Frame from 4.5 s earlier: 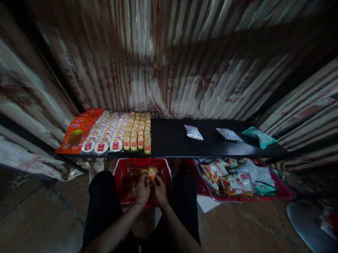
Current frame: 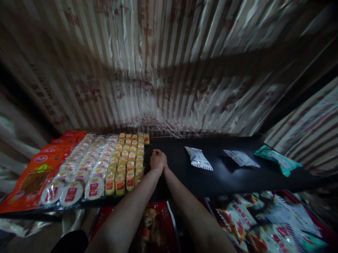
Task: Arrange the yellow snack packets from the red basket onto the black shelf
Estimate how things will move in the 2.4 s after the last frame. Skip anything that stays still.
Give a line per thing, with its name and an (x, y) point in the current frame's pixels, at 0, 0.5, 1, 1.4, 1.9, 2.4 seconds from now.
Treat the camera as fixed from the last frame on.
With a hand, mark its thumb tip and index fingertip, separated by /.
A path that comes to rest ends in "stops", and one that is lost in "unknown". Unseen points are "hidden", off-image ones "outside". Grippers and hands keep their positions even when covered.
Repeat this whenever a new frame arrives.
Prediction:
yellow snack packet with red label: hidden hidden hidden hidden (142, 201) (148, 184)

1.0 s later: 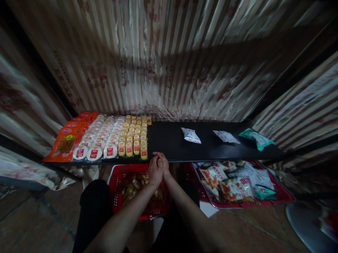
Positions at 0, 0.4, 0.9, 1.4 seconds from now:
yellow snack packet with red label: hidden hidden (147, 161) (151, 149)

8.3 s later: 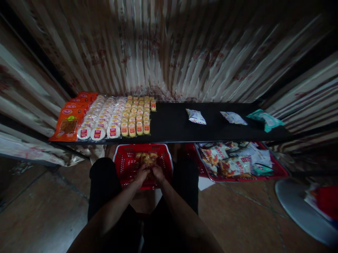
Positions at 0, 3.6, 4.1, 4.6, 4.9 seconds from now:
left hand: (149, 171)/(150, 163) (146, 160)/(145, 160) (146, 161)/(145, 160) (143, 159)/(144, 160) (140, 160)/(143, 160)

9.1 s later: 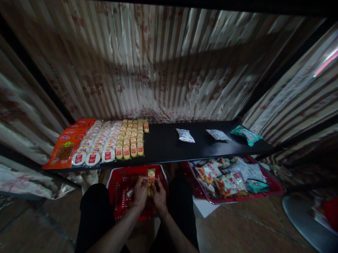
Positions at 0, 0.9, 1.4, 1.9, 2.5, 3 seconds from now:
yellow snack packet with red label: (151, 176) (154, 159) (153, 150) (153, 147) (152, 144) (151, 141)
left hand: (147, 182)/(148, 181) (151, 165)/(152, 163) (151, 157)/(154, 155) (152, 153)/(155, 151) (153, 150)/(152, 146) (154, 147)/(154, 145)
right hand: (152, 183)/(153, 178) (156, 166)/(155, 161) (155, 156)/(155, 152) (155, 153)/(155, 148) (154, 149)/(153, 145) (153, 147)/(153, 142)

